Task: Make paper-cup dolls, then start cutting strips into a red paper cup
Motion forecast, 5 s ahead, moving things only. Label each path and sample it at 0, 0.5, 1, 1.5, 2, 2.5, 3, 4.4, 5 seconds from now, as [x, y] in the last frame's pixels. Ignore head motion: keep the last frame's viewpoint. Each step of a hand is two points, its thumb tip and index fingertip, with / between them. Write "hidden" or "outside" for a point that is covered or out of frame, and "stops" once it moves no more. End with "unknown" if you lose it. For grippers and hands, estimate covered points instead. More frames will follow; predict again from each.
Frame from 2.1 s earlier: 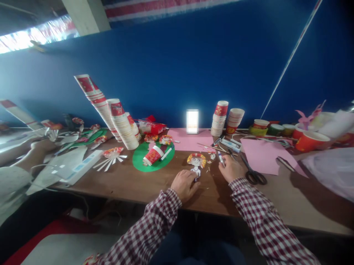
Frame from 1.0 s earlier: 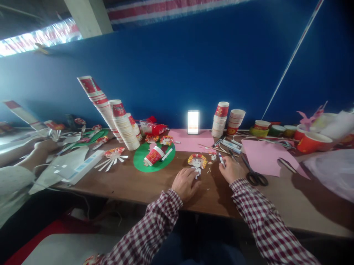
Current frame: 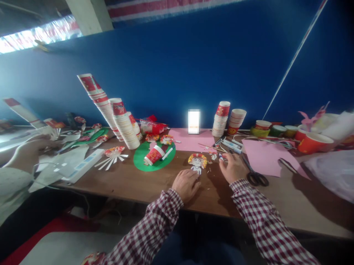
white marker with dark tip: [223, 159] [223, 159] [223, 159] [220, 157] [213, 152] [210, 151] [207, 151] stops
left hand: [200, 183]/[201, 176] [200, 183]/[201, 177] [189, 172]/[192, 168] [191, 156]/[187, 150] [194, 157]/[190, 148] [195, 159]/[192, 149] [195, 160]/[193, 150] [193, 163]/[195, 157] [193, 164]/[196, 162]
right hand: [222, 159]/[223, 156] [222, 160]/[223, 156] [222, 159]/[223, 155] [222, 159]/[222, 156] [217, 160]/[217, 156] [205, 164]/[205, 157] [204, 164]/[203, 156] [197, 177]/[196, 174] [197, 178]/[196, 176]

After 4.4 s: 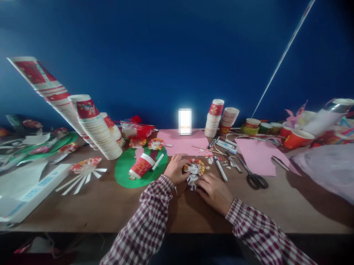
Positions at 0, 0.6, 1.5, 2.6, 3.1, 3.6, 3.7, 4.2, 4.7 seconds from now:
left hand: [189, 172]/[192, 164] [190, 172]/[193, 169] [189, 161]/[192, 162] [196, 166]/[193, 167] [196, 166]/[193, 167] [193, 166]/[193, 166] [192, 167]/[193, 168] [190, 165]/[191, 165] [189, 161]/[189, 161]
right hand: [197, 188]/[195, 185] [198, 190]/[195, 188] [205, 163]/[208, 155] [199, 157]/[196, 158] [198, 161]/[197, 163] [196, 162]/[194, 164] [197, 159]/[195, 162] [214, 167]/[216, 169] [236, 163]/[234, 163]

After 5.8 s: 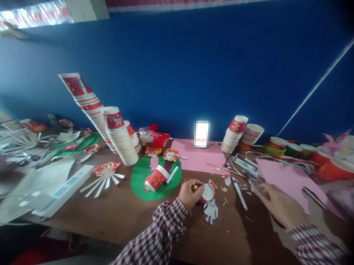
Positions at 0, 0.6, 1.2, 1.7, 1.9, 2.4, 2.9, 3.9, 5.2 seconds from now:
round paper doll head with red-yellow fringe: [207, 192] [208, 193] [209, 191] [210, 192] [208, 190] [206, 187] stops
white and blue glue tube: [246, 167] [246, 167] [246, 167] [246, 167] [243, 163] [244, 163] [240, 196] hidden [270, 238]
small clear glue cap: hidden hidden hidden hidden hidden hidden [231, 201] [206, 256] [234, 201]
left hand: [204, 187]/[205, 187] [204, 188]/[206, 189] [206, 186]/[205, 186] [206, 186]/[205, 186] [204, 185]/[204, 185] [201, 181]/[201, 182] [200, 180]/[195, 171] [212, 264]/outside [200, 185]/[198, 183]
right hand: [255, 190]/[257, 187] [224, 182]/[222, 179] [294, 204]/[283, 195] [268, 175]/[263, 172] [248, 163]/[244, 160] [249, 162]/[248, 158] [244, 198]/[240, 193] unknown

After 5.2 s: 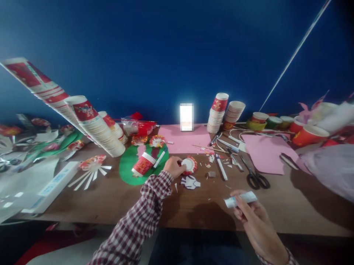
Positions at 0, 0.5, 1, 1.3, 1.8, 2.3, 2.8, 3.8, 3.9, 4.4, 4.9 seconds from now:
round paper doll head with red-yellow fringe: [188, 165] [194, 159] [191, 161] [192, 161] [192, 162] stops
white and blue glue tube: [241, 199] [212, 159] [201, 158] [202, 158] [203, 158] [203, 158] [202, 158] [202, 159] [202, 159] [203, 157] [203, 157]
left hand: [185, 166]/[184, 164] [191, 158]/[192, 157] [193, 161]/[194, 160] [196, 163]/[197, 160] stops
right hand: [236, 196]/[232, 195] [207, 160]/[207, 156] [198, 160]/[199, 156] stops

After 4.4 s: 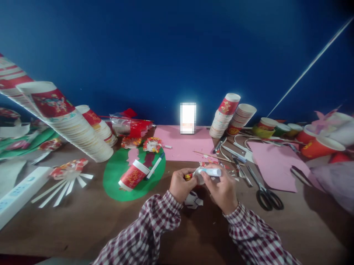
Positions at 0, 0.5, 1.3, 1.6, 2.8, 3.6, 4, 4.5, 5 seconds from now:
round paper doll head with red-yellow fringe: [197, 177] [197, 177] [198, 175] [198, 177] [188, 167] stops
white and blue glue tube: [210, 172] [210, 171] [213, 171] [210, 172] [215, 198] [225, 204] [215, 202] [209, 202] [207, 201]
left hand: [200, 178]/[201, 172] [201, 178]/[201, 172] [200, 178]/[200, 171] [200, 178]/[201, 172] [188, 167]/[182, 159] [196, 212]/[201, 204] [197, 211]/[198, 210] [199, 212]/[198, 212] [198, 213]/[197, 214]
right hand: [204, 173]/[206, 168] [205, 173]/[206, 169] [207, 172]/[209, 168] [204, 173]/[205, 168] [210, 199]/[211, 191] [218, 203]/[219, 195] [210, 202]/[211, 197] [204, 203]/[205, 197] [204, 203]/[203, 198]

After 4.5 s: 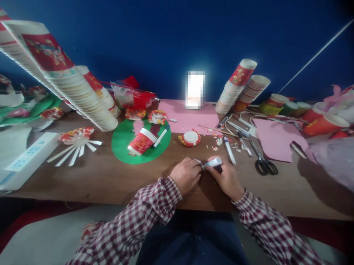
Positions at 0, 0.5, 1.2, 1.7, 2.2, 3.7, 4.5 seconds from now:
white paper doll body: [197, 163] [198, 163] [198, 163] [197, 163] [198, 164] [205, 153] [206, 152]
white and blue glue tube: [213, 163] [211, 163] [212, 164] [212, 163] [212, 164] [238, 151] [238, 151]
left hand: [202, 173]/[201, 174] [201, 174]/[200, 175] [201, 173]/[201, 175] [201, 174]/[201, 174] [200, 174]/[200, 175] [202, 147]/[194, 139] [190, 140]/[191, 137]
right hand: [208, 166]/[209, 161] [208, 166]/[207, 162] [207, 166]/[206, 163] [207, 166]/[206, 163] [209, 165]/[209, 163] [210, 149]/[208, 149] [208, 149]/[206, 148]

